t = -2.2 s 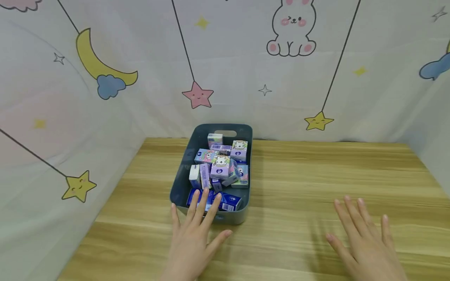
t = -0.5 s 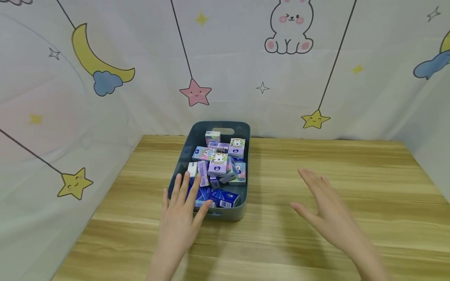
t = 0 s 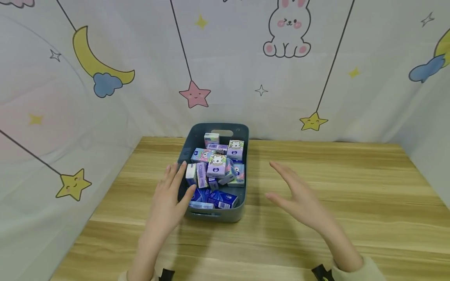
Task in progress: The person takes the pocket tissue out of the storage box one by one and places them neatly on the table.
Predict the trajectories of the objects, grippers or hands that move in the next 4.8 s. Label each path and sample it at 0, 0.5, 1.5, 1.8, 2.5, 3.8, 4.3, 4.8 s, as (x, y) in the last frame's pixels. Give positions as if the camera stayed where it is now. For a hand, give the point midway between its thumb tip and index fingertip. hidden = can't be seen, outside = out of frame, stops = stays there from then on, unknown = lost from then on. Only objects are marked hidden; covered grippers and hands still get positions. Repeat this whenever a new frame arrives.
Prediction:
purple cartoon tissue pack: (217, 165) (217, 165) (216, 166) (216, 167) (223, 148) (266, 159) (265, 166) (265, 167)
left hand: (188, 174) (181, 164) (176, 168) stops
right hand: (263, 176) (232, 165) (210, 165) (211, 165) (218, 146) (261, 158) (261, 165) (261, 165)

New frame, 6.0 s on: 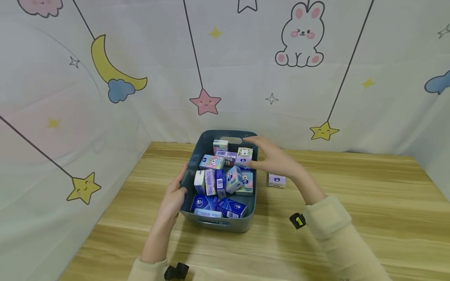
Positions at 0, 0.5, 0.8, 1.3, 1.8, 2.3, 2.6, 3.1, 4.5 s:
light blue cartoon tissue pack: (234, 179) (234, 179) (232, 180) (230, 182) (230, 182) (229, 172) (233, 164) (251, 152) (292, 172)
right hand: (241, 151) (225, 169) (222, 175) (223, 180) (225, 180) (224, 170) (227, 163) (244, 152) (283, 171)

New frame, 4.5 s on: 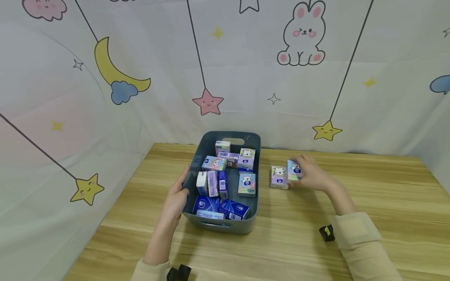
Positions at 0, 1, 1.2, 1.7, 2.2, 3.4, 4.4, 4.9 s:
light blue cartoon tissue pack: (295, 172) (295, 177) (295, 177) (295, 177) (296, 183) stops
right hand: (286, 171) (287, 176) (287, 177) (286, 175) (278, 159) (229, 176) (240, 185) (240, 187)

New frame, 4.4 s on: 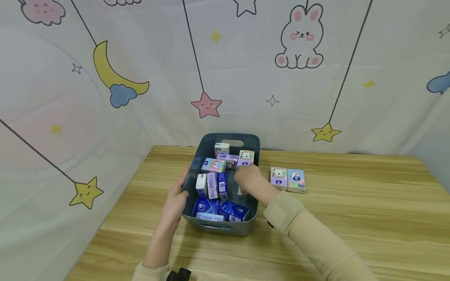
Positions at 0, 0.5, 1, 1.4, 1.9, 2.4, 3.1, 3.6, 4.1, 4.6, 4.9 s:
light blue cartoon tissue pack: (242, 190) (241, 190) (237, 188) (234, 181) (230, 176) (237, 174) (265, 166) (287, 167) (307, 171) (312, 176) (312, 178)
right hand: (239, 186) (239, 188) (232, 183) (228, 179) (226, 176) (232, 172) (258, 164) (279, 167) (296, 170) (300, 174) (302, 176)

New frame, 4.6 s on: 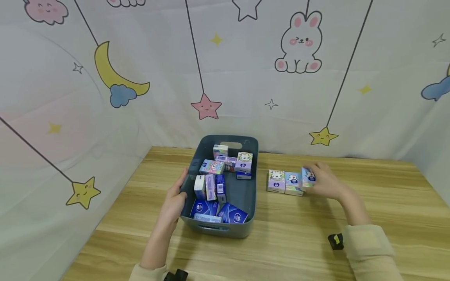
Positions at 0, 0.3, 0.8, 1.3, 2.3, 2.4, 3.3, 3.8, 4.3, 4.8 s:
light blue cartoon tissue pack: (309, 178) (310, 181) (310, 183) (309, 183) (310, 188) stops
right hand: (298, 176) (299, 178) (300, 181) (301, 182) (279, 162) (269, 162) (220, 176) (212, 182) (210, 187) (215, 190)

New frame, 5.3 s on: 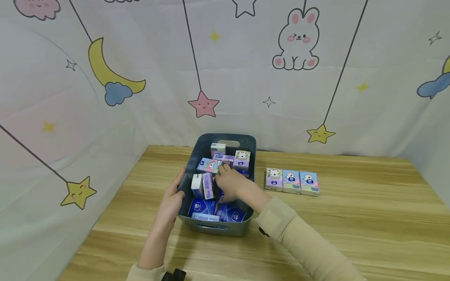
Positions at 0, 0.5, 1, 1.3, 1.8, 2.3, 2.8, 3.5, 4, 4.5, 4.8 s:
dark blue tissue pack: (221, 191) (223, 187) (226, 179) (234, 175) (255, 172) (286, 171) (311, 174) (328, 181) (329, 184) stops
right hand: (215, 188) (218, 183) (223, 177) (231, 173) (253, 169) (282, 170) (305, 174) (322, 180) stops

